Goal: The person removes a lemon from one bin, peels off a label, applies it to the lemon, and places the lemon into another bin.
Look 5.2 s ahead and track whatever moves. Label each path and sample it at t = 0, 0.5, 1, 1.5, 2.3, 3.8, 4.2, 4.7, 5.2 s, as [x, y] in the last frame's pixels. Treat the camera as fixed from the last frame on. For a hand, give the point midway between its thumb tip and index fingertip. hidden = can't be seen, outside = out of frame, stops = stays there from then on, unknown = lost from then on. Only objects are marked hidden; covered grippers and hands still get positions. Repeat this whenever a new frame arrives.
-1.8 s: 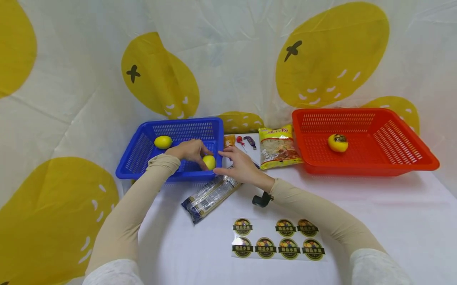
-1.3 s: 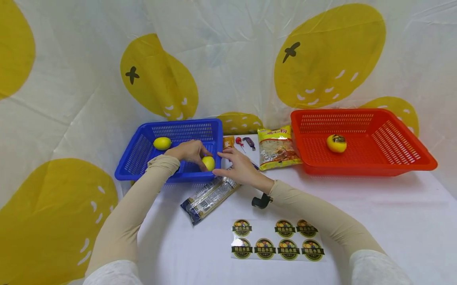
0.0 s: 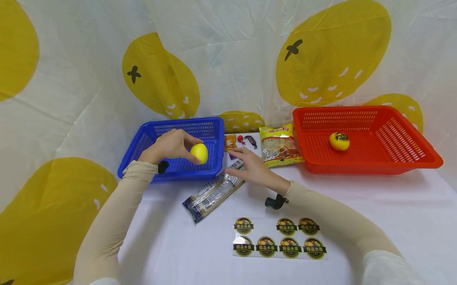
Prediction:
yellow lemon: [199, 154] [223, 163] [248, 180] [259, 188] stops
left hand: [206, 153] [229, 164] [256, 182] [267, 190] [272, 192] [262, 192] stops
right hand: [231, 161] [261, 170] [277, 180] [281, 186] [280, 187] [273, 191] stops

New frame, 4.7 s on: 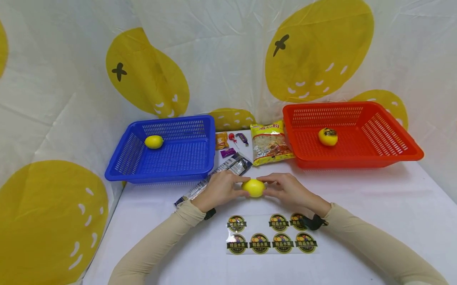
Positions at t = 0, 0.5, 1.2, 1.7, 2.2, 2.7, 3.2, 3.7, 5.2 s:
left hand: [255, 188] [255, 188] [245, 192] [239, 218] [242, 221] [242, 225] [240, 228] [239, 224] [241, 220]
right hand: [264, 187] [265, 186] [277, 208] [260, 224] [260, 224] [260, 224] [260, 224] [260, 224] [258, 184]

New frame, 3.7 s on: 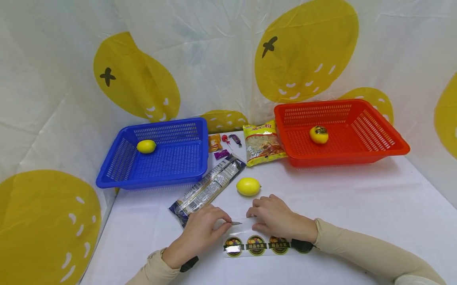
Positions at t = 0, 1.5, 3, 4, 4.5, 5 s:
round black and gold sticker: [233, 223] [235, 219] [246, 185] stops
left hand: [235, 226] [236, 221] [247, 185] [250, 183] [250, 182] [247, 185]
right hand: [255, 225] [252, 185] stops

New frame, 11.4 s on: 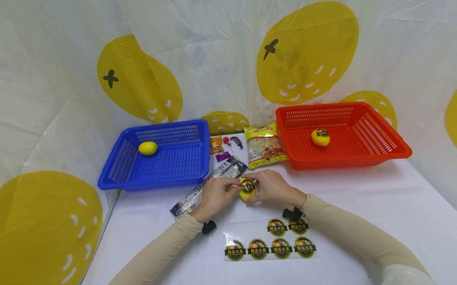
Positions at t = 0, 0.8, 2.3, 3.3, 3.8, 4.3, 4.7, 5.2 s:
yellow lemon: [247, 189] [276, 189] [324, 133] [305, 134] [304, 138] stops
round black and gold sticker: [248, 186] [278, 185] [324, 129] [303, 131] [303, 135] stops
left hand: [246, 187] [258, 177] [300, 153] stops
right hand: [248, 192] [278, 190] [325, 135] [307, 135] [306, 139] [306, 141] [306, 141] [308, 133]

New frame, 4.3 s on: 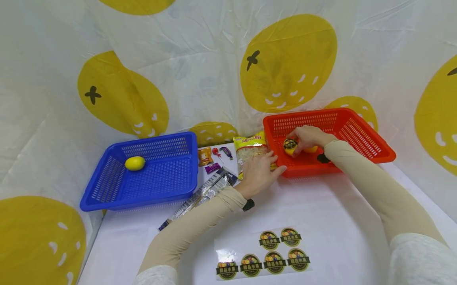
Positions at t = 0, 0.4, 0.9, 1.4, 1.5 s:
right hand: [294, 147] [294, 147] [295, 140] [302, 134] [302, 136]

